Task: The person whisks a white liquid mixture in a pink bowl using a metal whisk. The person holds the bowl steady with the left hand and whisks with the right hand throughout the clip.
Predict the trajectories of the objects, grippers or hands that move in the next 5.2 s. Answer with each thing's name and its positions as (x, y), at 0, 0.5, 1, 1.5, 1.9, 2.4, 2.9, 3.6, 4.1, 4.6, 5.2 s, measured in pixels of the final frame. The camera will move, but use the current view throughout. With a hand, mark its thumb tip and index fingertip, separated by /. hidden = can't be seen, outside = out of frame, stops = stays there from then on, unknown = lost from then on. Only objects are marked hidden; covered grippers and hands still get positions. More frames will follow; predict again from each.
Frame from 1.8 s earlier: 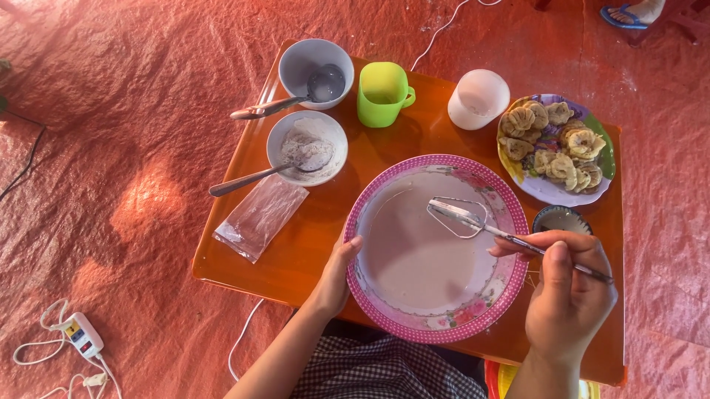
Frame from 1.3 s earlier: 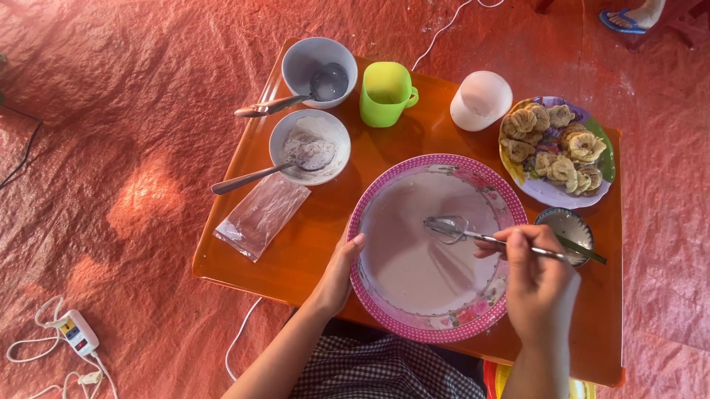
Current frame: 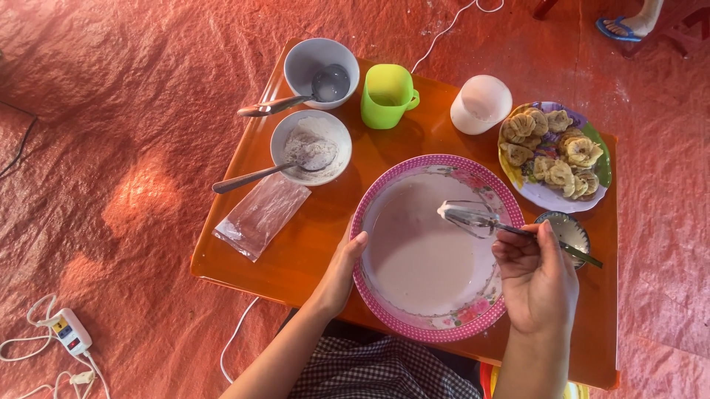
pink floral mixing bowl: (437, 248) (438, 247) (439, 248) (439, 248) (439, 248) (439, 248) (439, 248) (439, 248) (443, 255) (444, 261) (439, 247)
metal whisk: (505, 227) (510, 233) (494, 241) (494, 244) (500, 246) (522, 245) (526, 245) (530, 251) (469, 253) (484, 259) (434, 303)
left hand: (362, 231)/(377, 201) (364, 230)/(373, 205) (410, 236)/(413, 233) (439, 244)/(434, 239) (425, 241)/(425, 235) (290, 265)/(316, 254) (178, 197)/(226, 212) (180, 190)/(164, 188) (362, 239)/(362, 220) (352, 215)/(372, 199) (358, 242)/(369, 204)
right hand: (546, 226)/(525, 230) (547, 229)/(536, 233) (531, 233)/(521, 237) (537, 236)/(523, 240) (543, 238)/(530, 243) (565, 241)/(553, 247) (574, 246)/(556, 250) (580, 251)/(555, 252) (472, 260)/(470, 260) (502, 265)/(491, 262) (442, 303)/(436, 305)

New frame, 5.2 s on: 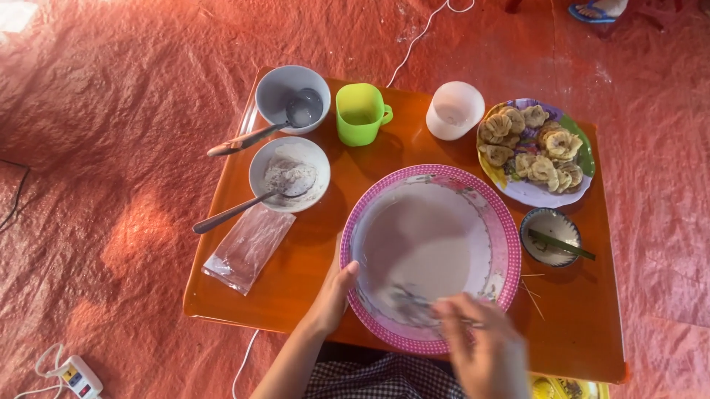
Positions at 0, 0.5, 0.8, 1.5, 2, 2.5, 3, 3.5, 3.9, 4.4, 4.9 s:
pink floral mixing bowl: (430, 259) (427, 253) (432, 254) (436, 256) (437, 257) (435, 253) (433, 252) (430, 283) (417, 267) (405, 272) (400, 257)
metal whisk: (435, 311) (433, 289) (441, 234) (441, 230) (444, 233) (431, 245) (447, 230) (513, 305) (505, 266) (449, 306) (459, 289)
left hand: (354, 261)/(363, 221) (357, 268)/(360, 231) (357, 266)/(366, 230) (360, 267)/(368, 233) (360, 268)/(367, 233) (362, 268)/(368, 231) (363, 265)/(362, 225) (348, 310)/(341, 311) (335, 278)/(363, 279) (343, 246)/(361, 237) (339, 246)/(354, 226)
right hand: (442, 311)/(437, 313) (449, 284)/(431, 301) (458, 241)/(446, 236) (454, 238)/(444, 233) (461, 243)/(448, 239) (449, 254)/(436, 250) (458, 242)/(453, 236) (547, 290)/(503, 307) (534, 262)/(514, 266) (459, 297)/(448, 310) (471, 280)/(459, 290)

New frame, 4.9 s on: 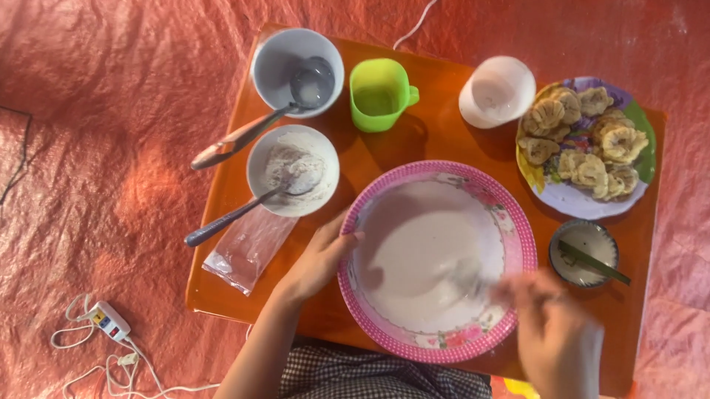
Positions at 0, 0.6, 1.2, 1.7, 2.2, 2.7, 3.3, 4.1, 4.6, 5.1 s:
pink floral mixing bowl: (437, 262) (435, 256) (431, 256) (426, 250) (427, 250) (430, 251) (432, 256) (433, 252) (463, 287) (479, 297)
metal whisk: (499, 289) (453, 293) (453, 291) (468, 296) (472, 303) (471, 315) (512, 270) (476, 241) (529, 236) (558, 311)
left hand: (360, 233)/(378, 204) (339, 215)/(373, 189) (336, 207)/(362, 184) (335, 215)/(360, 181) (347, 224)/(362, 182) (349, 222)/(366, 181) (349, 221)/(369, 183) (335, 205)/(375, 197) (345, 251)/(370, 249) (357, 260)/(384, 265)
right hand: (517, 283)/(497, 288) (465, 304)/(447, 296) (459, 296)/(451, 298) (474, 293)/(464, 303) (480, 306)/(473, 317) (478, 314)/(466, 328) (519, 268)/(501, 275) (544, 254)/(513, 233) (570, 216)/(518, 228) (636, 331)/(555, 297)

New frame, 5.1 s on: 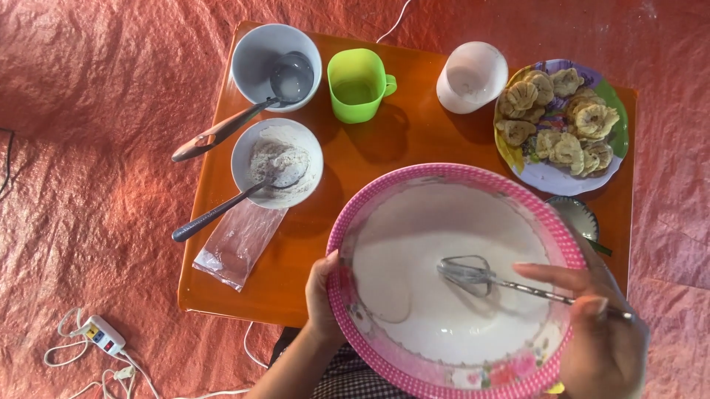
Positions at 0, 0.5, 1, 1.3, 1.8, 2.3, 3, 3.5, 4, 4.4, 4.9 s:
pink floral mixing bowl: (456, 283) (431, 216) (423, 211) (423, 212) (420, 214) (419, 215) (418, 220) (419, 222) (419, 219) stops
metal whisk: (529, 290) (487, 221) (485, 275) (452, 280) (433, 241) (414, 231) (409, 230) (415, 223) (435, 252) (425, 264) (405, 238)
left hand: (339, 256)/(367, 259) (362, 193)/(355, 157) (345, 207)/(362, 173) (341, 207)/(364, 173) (342, 206)/(356, 163) (342, 208)/(355, 162) (341, 208)/(357, 164) (343, 211)/(356, 164) (338, 209)/(361, 175) stops
right hand: (596, 301)/(528, 278) (558, 212)/(508, 203) (486, 269)/(487, 278) (459, 272)/(455, 287) (444, 206)/(447, 250) (418, 188)/(428, 231) (421, 184)/(422, 225) (433, 176)/(431, 215) (458, 225)/(447, 248) (420, 252)/(436, 279) (399, 242)/(399, 248)

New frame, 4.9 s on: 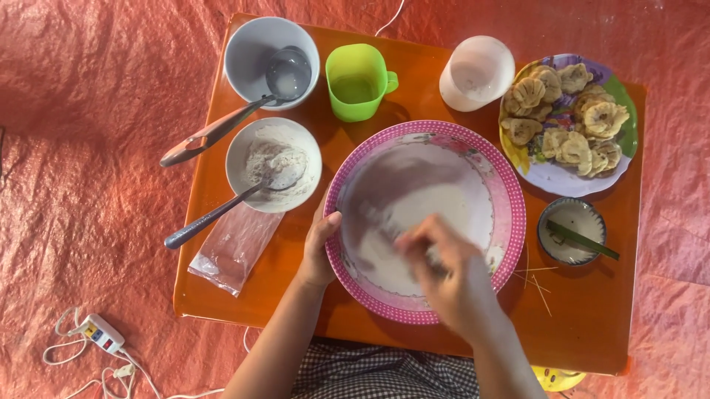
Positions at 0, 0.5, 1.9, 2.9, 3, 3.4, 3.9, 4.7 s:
metal whisk: (408, 244) (422, 209) (410, 251) (408, 249) (409, 241) (414, 239) (421, 237) (492, 231)
left hand: (340, 214)/(363, 177) (357, 219)/(356, 166) (346, 210)/(362, 172) (346, 210)/(362, 170) (345, 210)/(363, 172) (345, 211)/(363, 170) (353, 205)/(355, 160) (352, 205)/(374, 185)
right hand: (403, 249)/(402, 256) (408, 193)/(414, 213) (398, 230)/(426, 265) (395, 236)/(411, 260) (400, 225)/(411, 249) (413, 212)/(422, 244) (418, 206)/(424, 240) (547, 220)/(522, 207)

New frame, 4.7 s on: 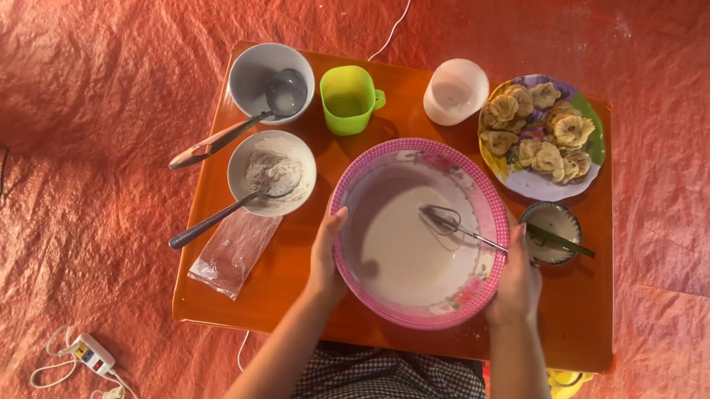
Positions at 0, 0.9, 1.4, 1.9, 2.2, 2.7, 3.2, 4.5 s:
pink floral mixing bowl: (419, 234) (464, 270) (453, 243) (466, 256) (468, 239) (424, 219) (429, 229) (434, 231)
metal whisk: (475, 236) (565, 254) (483, 229) (545, 214) (560, 216) (501, 234) (450, 196) (434, 205)
left hand: (345, 212)/(366, 195) (334, 305)/(350, 272) (374, 238)/(350, 171) (368, 260)/(390, 231) (373, 257)/(391, 223) (346, 207)/(363, 189) (359, 215)/(366, 184) (360, 232)/(374, 191)
right hand: (522, 224)/(502, 215) (657, 260)/(610, 193) (529, 212)/(497, 193) (562, 185)/(543, 155) (601, 203)/(587, 156) (514, 218)/(521, 232) (462, 194)/(456, 199) (444, 207)/(442, 201)

